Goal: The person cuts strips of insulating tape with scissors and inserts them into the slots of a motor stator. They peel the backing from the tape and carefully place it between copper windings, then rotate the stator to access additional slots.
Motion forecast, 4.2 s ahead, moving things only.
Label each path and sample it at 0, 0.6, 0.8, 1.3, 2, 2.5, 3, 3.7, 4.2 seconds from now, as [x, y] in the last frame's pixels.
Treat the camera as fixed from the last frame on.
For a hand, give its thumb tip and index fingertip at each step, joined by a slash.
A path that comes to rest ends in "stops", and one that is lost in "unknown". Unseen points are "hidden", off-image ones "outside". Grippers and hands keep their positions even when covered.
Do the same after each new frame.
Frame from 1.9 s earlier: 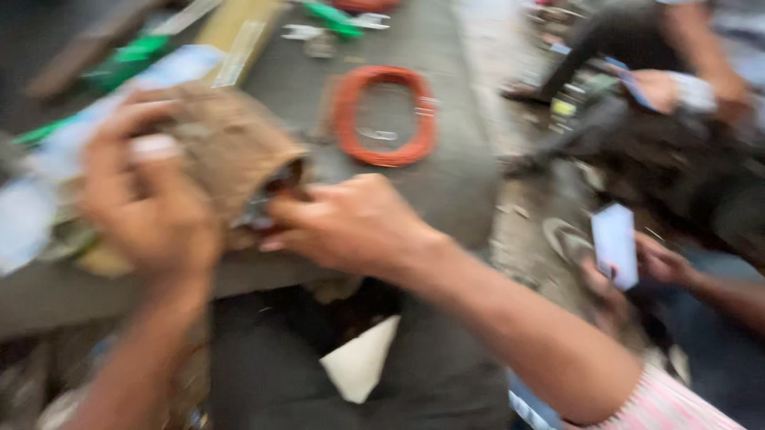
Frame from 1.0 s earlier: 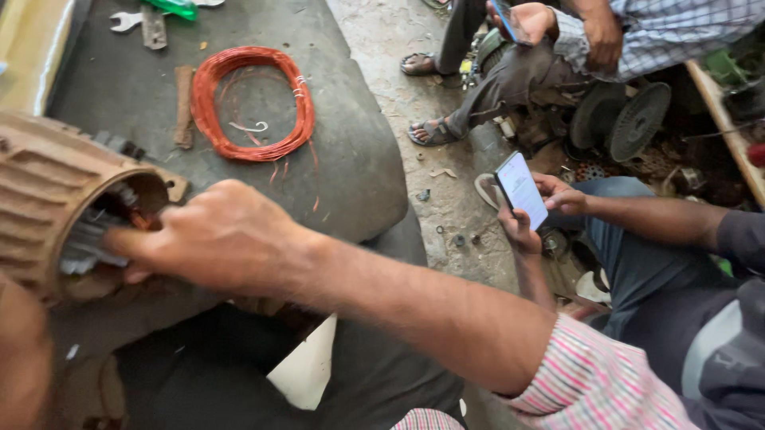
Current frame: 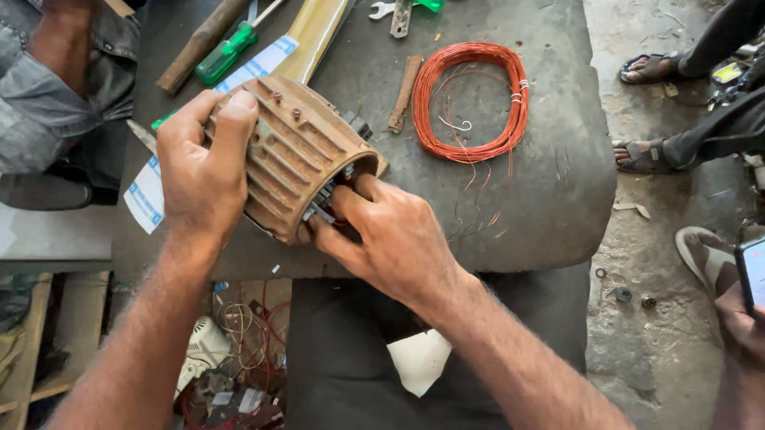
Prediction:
rusty finned motor stator: [299, 158] [276, 165] [279, 164] [279, 162] [263, 159] [242, 154] [245, 158] [246, 165] [279, 167]
left hand: [242, 101]/[250, 123] [216, 90]/[255, 112] [217, 94]/[242, 104] [203, 100]/[246, 121] [211, 117]/[234, 127] [206, 139]/[214, 150] [199, 144]/[206, 155] [196, 146]/[205, 154] [207, 102]/[217, 101]
right hand: [317, 228]/[342, 213] [317, 232]/[330, 226] [322, 230]/[334, 217] [320, 224]/[329, 221] [311, 225]/[324, 210] [318, 227]/[325, 200] [322, 225]/[332, 199] [323, 231]/[335, 206] [326, 255]/[339, 216]

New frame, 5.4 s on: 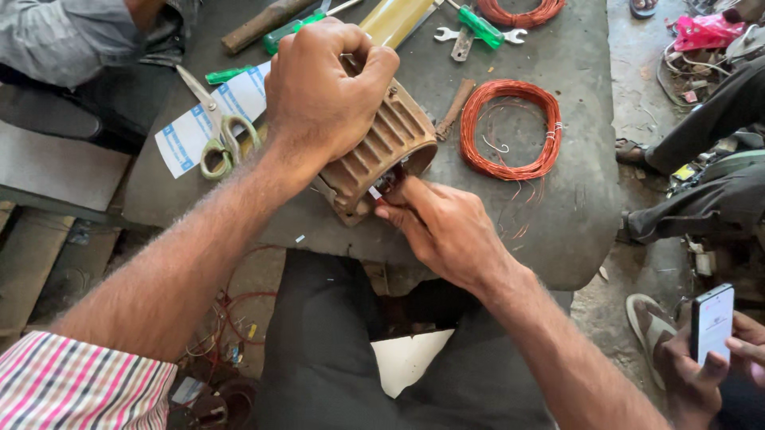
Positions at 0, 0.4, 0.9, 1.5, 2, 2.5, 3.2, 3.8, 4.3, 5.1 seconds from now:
rusty finned motor stator: [365, 143] [372, 142] [369, 134] [375, 131] [379, 128] [371, 115] [368, 127] stops
narrow white insulation strip: [375, 192] [376, 194] hidden hidden [384, 182] [381, 168] [368, 181] [365, 178] hidden hidden
left hand: [385, 51]/[374, 56] [392, 54]/[377, 66] [381, 59]/[373, 57] [379, 51]/[382, 52] [360, 31]/[369, 62] [343, 11]/[359, 44] [361, 30]/[373, 47] [361, 28]/[376, 48] [361, 30]/[375, 49] [360, 30]/[377, 55]
right hand: [381, 213]/[393, 202] [378, 202]/[388, 201] [380, 201]/[382, 205] [376, 194]/[374, 192] [383, 198]/[394, 191] [380, 185]/[386, 177] [371, 200]/[383, 196] [369, 182]/[377, 193] [367, 194]/[371, 198] [362, 190]/[369, 193]

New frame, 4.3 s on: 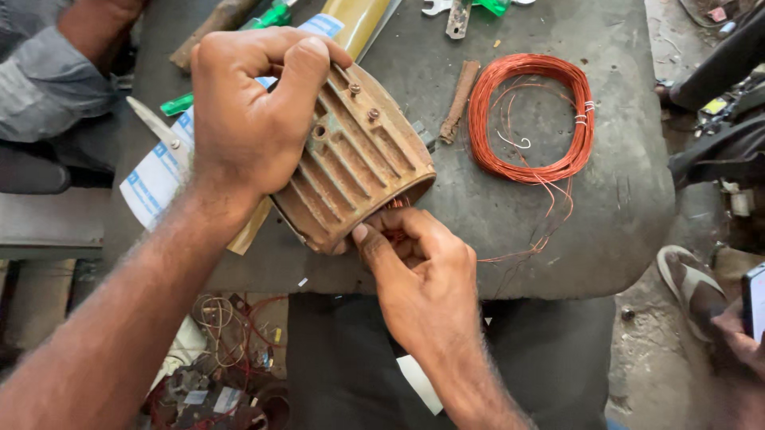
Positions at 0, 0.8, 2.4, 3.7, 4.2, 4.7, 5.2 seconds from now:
rusty finned motor stator: [347, 158] [351, 155] [347, 137] [333, 148] [343, 152] [338, 147] [336, 153]
left hand: [319, 37]/[345, 56] [320, 36]/[349, 62] [313, 12]/[339, 39] unknown
right hand: [365, 232]/[371, 232] [358, 228]/[368, 226] [360, 226]/[381, 218] [357, 229]/[368, 220] [353, 224]/[359, 222] [344, 220]/[355, 217] [353, 200]/[431, 106]

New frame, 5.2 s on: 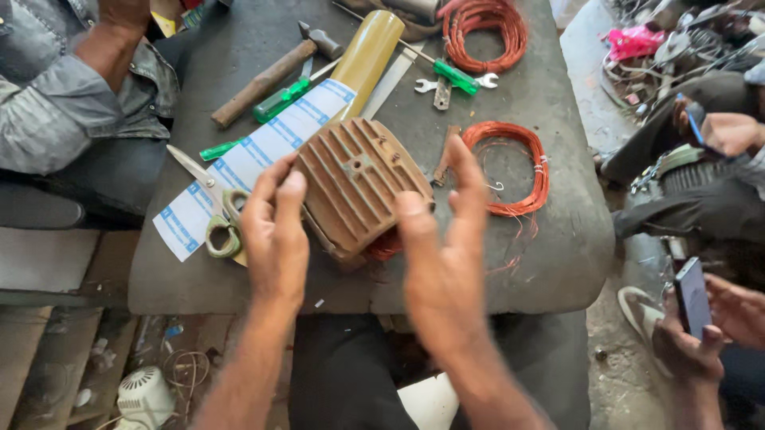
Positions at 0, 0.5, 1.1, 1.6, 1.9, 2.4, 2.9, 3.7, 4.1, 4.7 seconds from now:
rusty finned motor stator: [361, 188] [372, 183] [377, 191] [395, 202] [404, 195] [414, 181] [414, 181] [411, 183] [408, 184] [407, 193]
left hand: [294, 174]/[300, 152] [442, 304]/[350, 246] [408, 322]/[391, 262] [395, 291]/[383, 268] [393, 290]/[395, 239] [399, 297]/[385, 256] [392, 293]/[404, 266] [368, 279]/[392, 252] [364, 280]/[380, 256] [409, 266]/[397, 265]
right hand: [409, 203]/[450, 148] [374, 73]/[368, 50] [424, 124]/[425, 103] [419, 298]/[424, 251] [427, 288]/[430, 256] [678, 289]/[643, 277] [702, 288]/[685, 275] [693, 298]/[699, 287] [700, 270]/[653, 280] [690, 287]/[682, 278]

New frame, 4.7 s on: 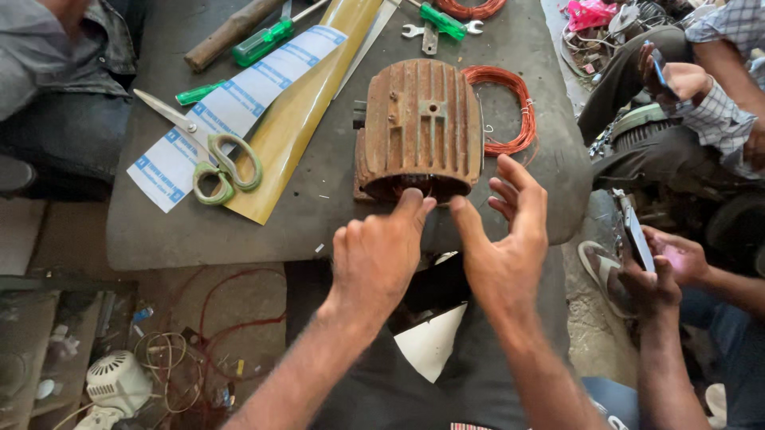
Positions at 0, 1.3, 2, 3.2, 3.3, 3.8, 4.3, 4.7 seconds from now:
rusty finned motor stator: [421, 131] [421, 131] [421, 131] [421, 131] [421, 131] [421, 131] [433, 146] [411, 137]
left hand: [428, 204]/[412, 207] [448, 218]/[435, 176] [455, 209]/[437, 180] [448, 333]/[463, 322] [446, 331]/[459, 319] [380, 213]/[353, 168] [480, 151]/[386, 130] [406, 33]/[408, 37]
right hand: [652, 233]/[646, 225] [540, 226]/[552, 197] [516, 205]/[535, 176] [465, 316]/[467, 357] [455, 313]/[460, 357] [545, 124]/[516, 116] [486, 96]/[458, 103] [435, 216]/[475, 126]

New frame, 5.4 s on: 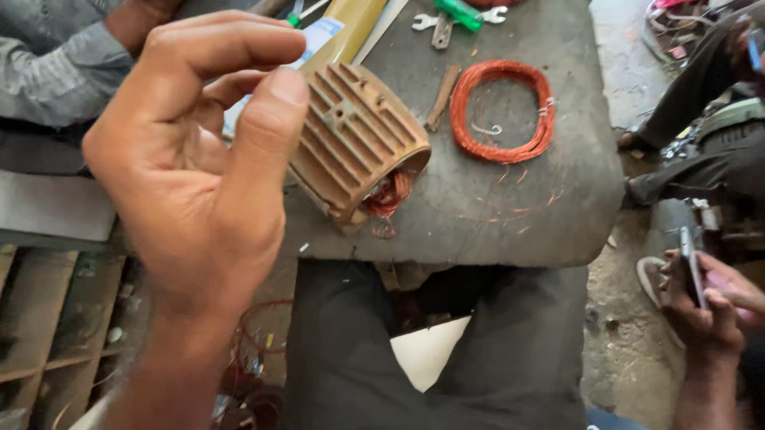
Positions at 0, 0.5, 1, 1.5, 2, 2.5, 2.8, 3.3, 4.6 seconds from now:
rusty finned motor stator: [356, 141] [356, 141] [356, 141] [341, 132] [338, 140] [420, 131] [434, 119] [362, 128] [363, 132]
left hand: [283, 83]/[281, 67] [220, 156]/[215, 123] [239, 165]/[223, 128] [373, 207]/[246, 77] [363, 213]/[296, 56] [463, 169]/[435, 57] [439, 75]/[414, 30] [298, 106]/[312, 93] [318, 122]/[321, 99]
right hand: [697, 284]/[654, 249] [686, 272]/[650, 239] [694, 276]/[664, 245] [445, 188]/[447, 113] [427, 224]/[417, 141] [475, 230]/[481, 213] [466, 221]/[478, 166] [415, 205]/[419, 153] [464, 180]/[457, 142]

